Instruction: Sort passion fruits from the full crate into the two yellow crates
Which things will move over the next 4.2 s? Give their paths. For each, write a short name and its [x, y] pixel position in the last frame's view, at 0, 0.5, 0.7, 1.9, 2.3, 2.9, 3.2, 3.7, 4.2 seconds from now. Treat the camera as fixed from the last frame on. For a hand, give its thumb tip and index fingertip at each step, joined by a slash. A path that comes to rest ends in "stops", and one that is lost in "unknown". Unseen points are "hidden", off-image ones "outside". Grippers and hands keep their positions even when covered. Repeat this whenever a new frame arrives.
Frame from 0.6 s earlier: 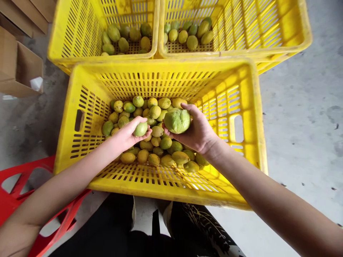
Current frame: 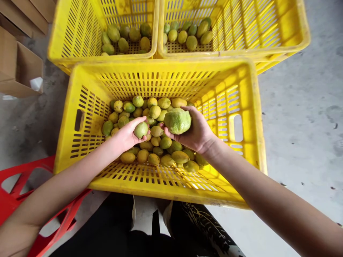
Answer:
left hand: [147, 118]/[147, 121] [141, 120]/[142, 122] [139, 118]/[142, 120] [142, 120]/[143, 122] [144, 116]/[143, 122] [142, 114]/[140, 117] [139, 119]/[140, 120] [144, 120]/[140, 119] [146, 121]/[143, 121]

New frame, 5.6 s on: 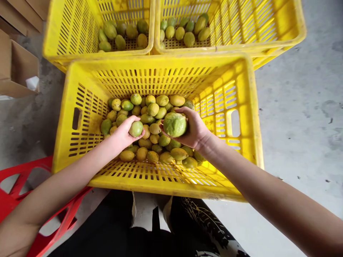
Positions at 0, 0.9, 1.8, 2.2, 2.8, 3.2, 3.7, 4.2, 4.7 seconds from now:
large bumpy green fruit: [175, 124] [178, 121] [172, 116] [160, 123] [162, 118] [162, 119] [162, 120] [165, 118] [166, 119]
left hand: [140, 119]/[136, 118] [140, 120]/[141, 120] [142, 122]/[143, 120] unknown
right hand: [172, 108]/[170, 112] [177, 107]/[174, 109] [172, 99]/[167, 106] [160, 122]/[158, 111] [160, 124]/[163, 107] [158, 127]/[161, 108] [165, 108]/[154, 111] [167, 101]/[154, 113] [167, 103]/[152, 113]

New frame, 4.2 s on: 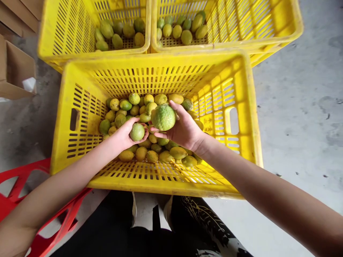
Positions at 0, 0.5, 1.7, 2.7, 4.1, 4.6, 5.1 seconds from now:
large bumpy green fruit: [163, 117] [164, 118] [158, 117] [166, 116] [174, 110] [169, 118] [168, 125]
right hand: [165, 100]/[152, 112] [165, 102]/[150, 113] [156, 113]/[153, 115] [172, 96]/[151, 118] [181, 93]/[163, 97] [170, 96]/[164, 101] [166, 107]/[160, 110]

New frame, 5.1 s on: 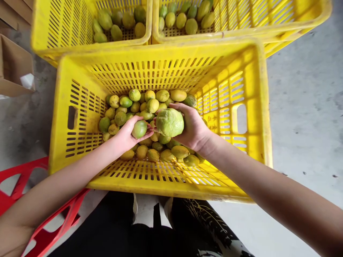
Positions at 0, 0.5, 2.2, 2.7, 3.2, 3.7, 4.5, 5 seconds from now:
small round green fruit: [139, 129] [140, 130] [137, 135] [135, 137] outside outside [171, 33] [171, 33]
left hand: [143, 118]/[143, 118] [143, 119]/[142, 119] [143, 124]/[143, 124] [140, 124]/[138, 125] [190, 43]/[162, 78] [185, 34]/[177, 51] [137, 112]/[141, 98] [135, 135]/[141, 116]

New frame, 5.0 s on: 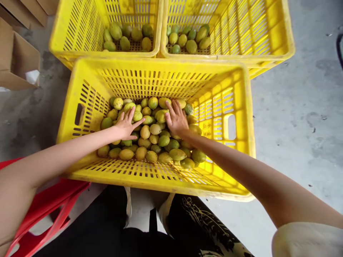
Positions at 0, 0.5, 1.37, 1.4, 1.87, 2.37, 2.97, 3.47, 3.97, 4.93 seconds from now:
large pale yellow fruit: hidden hidden hidden hidden [136, 140] [138, 122] [131, 125] [139, 130] [133, 131] [133, 136]
small olive-green fruit: hidden hidden [158, 129] [158, 129] [159, 122] [180, 111] [195, 107] [183, 117] [184, 119] [187, 121]
left hand: [135, 136]/[143, 119] [139, 144]/[140, 141] [149, 147]/[145, 140] [150, 147]/[145, 140] [149, 146]/[142, 143] [147, 126]/[133, 117] [146, 106]/[139, 110] [137, 110]/[148, 114] [131, 113]/[135, 119] [137, 116]/[135, 124]
right hand: [164, 115]/[165, 104] [151, 128]/[161, 116] [157, 132]/[159, 126] [157, 133]/[159, 126] [157, 130]/[156, 116] [174, 108]/[176, 106] [183, 95]/[181, 99] [191, 100]/[177, 105] [175, 104]/[176, 112] [187, 101]/[185, 116]

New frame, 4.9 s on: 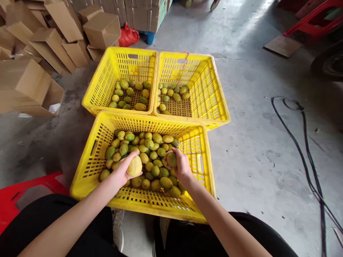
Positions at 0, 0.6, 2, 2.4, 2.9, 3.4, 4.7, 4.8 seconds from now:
small olive-green fruit: [171, 159] [170, 160] [171, 158] [171, 157] [170, 158] [170, 156] [167, 165] [167, 165]
right hand: [171, 146]/[171, 155] [164, 148]/[166, 152] [170, 141]/[164, 151] [166, 146]/[166, 151] [167, 143]/[165, 153] [166, 146]/[168, 151] [159, 156]/[162, 158] [159, 156]/[161, 158]

